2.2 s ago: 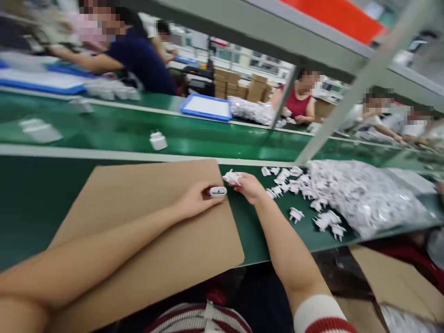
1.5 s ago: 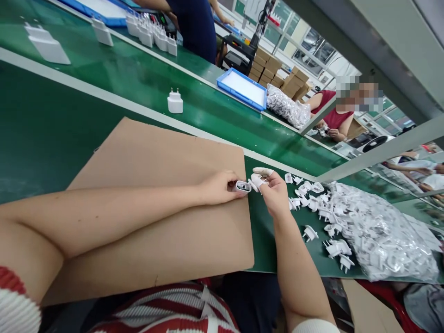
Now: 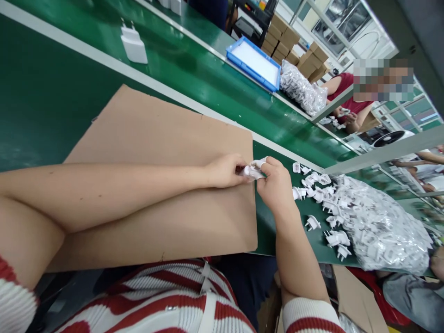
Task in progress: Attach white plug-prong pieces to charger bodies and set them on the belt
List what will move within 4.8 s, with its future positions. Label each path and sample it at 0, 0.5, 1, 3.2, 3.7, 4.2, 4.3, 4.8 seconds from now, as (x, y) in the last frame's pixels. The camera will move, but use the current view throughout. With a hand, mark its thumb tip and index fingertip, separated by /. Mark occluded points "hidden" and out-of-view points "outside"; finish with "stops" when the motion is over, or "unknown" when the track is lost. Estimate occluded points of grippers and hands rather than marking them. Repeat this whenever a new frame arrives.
white charger body: (248, 171) (306, 195) (308, 207) hidden hidden (292, 120) stops
white plug-prong piece: (255, 172) (250, 171) (248, 171) hidden hidden hidden (259, 105) (259, 105)
left hand: (253, 181)/(247, 177) (253, 182)/(251, 174) (250, 185)/(239, 185) unknown
right hand: (263, 176)/(251, 173) (255, 176)/(248, 170) (250, 180)/(249, 174) (241, 176)/(244, 163) (243, 177)/(241, 169) (239, 173)/(241, 168) stops

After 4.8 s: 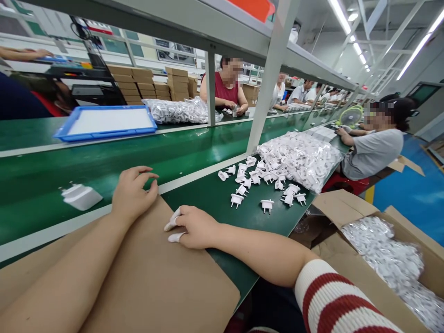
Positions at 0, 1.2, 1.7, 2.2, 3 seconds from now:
left hand: (155, 179)/(157, 179) (161, 185)/(162, 186) (161, 185)/(162, 186) (161, 185)/(162, 185) (159, 184)/(151, 191)

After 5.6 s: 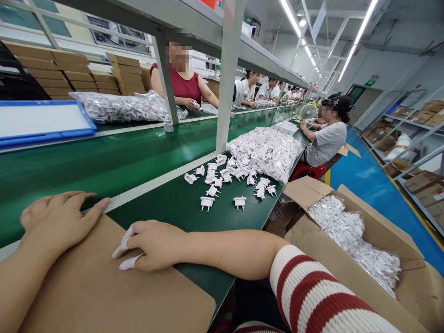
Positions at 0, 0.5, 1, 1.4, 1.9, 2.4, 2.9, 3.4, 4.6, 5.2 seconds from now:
white plug-prong piece: (190, 179) (190, 179) (190, 179) (190, 179) (179, 186) (158, 208) (153, 215) (141, 223) (139, 233) (137, 218)
right hand: (116, 270)/(118, 260) (117, 268)/(116, 258) (118, 268)/(117, 259) (127, 240)/(124, 235) (182, 196)/(178, 189) (151, 212)/(154, 199) (161, 220)/(147, 210) (143, 228)/(133, 211) (134, 243)/(149, 231) (146, 213)/(147, 205)

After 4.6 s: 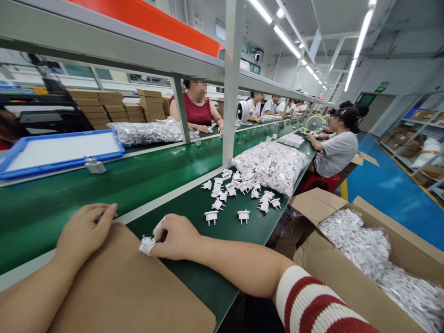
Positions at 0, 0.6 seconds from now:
white plug-prong piece: (147, 245) (146, 231)
right hand: (143, 255)/(156, 244) (155, 226)/(156, 219)

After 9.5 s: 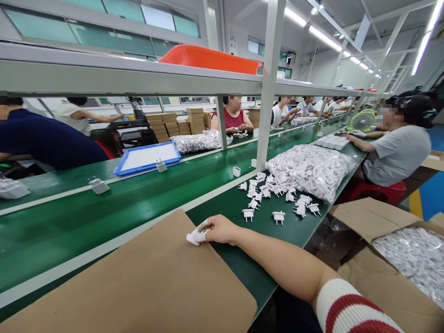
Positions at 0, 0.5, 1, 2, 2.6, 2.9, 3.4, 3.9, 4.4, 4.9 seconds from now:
white plug-prong piece: (195, 238) (197, 233) (207, 239) (219, 219) (69, 314) (89, 305) (88, 312) (146, 209) (129, 212) (109, 215)
white charger body: (237, 171) (237, 171) (237, 171) (194, 198) (158, 266) (147, 275) (151, 274) (146, 210) (148, 202) (116, 221)
white charger body: (254, 163) (254, 163) (254, 163) (254, 163) (254, 163) (254, 163) (254, 163) (254, 163) (254, 163) (188, 192)
white plug-prong piece: (243, 186) (243, 186) (243, 186) (243, 186) (243, 186) (243, 186) (243, 186) (238, 189) (234, 191) (220, 192)
right hand: (199, 242)/(194, 235) (196, 243)/(194, 235) (200, 249)/(194, 245) (213, 222)/(206, 220) (185, 240)/(182, 238) (189, 244)/(181, 248) (186, 247)/(179, 244) (237, 192)/(238, 187) (237, 192)/(230, 189) (215, 193)/(215, 188)

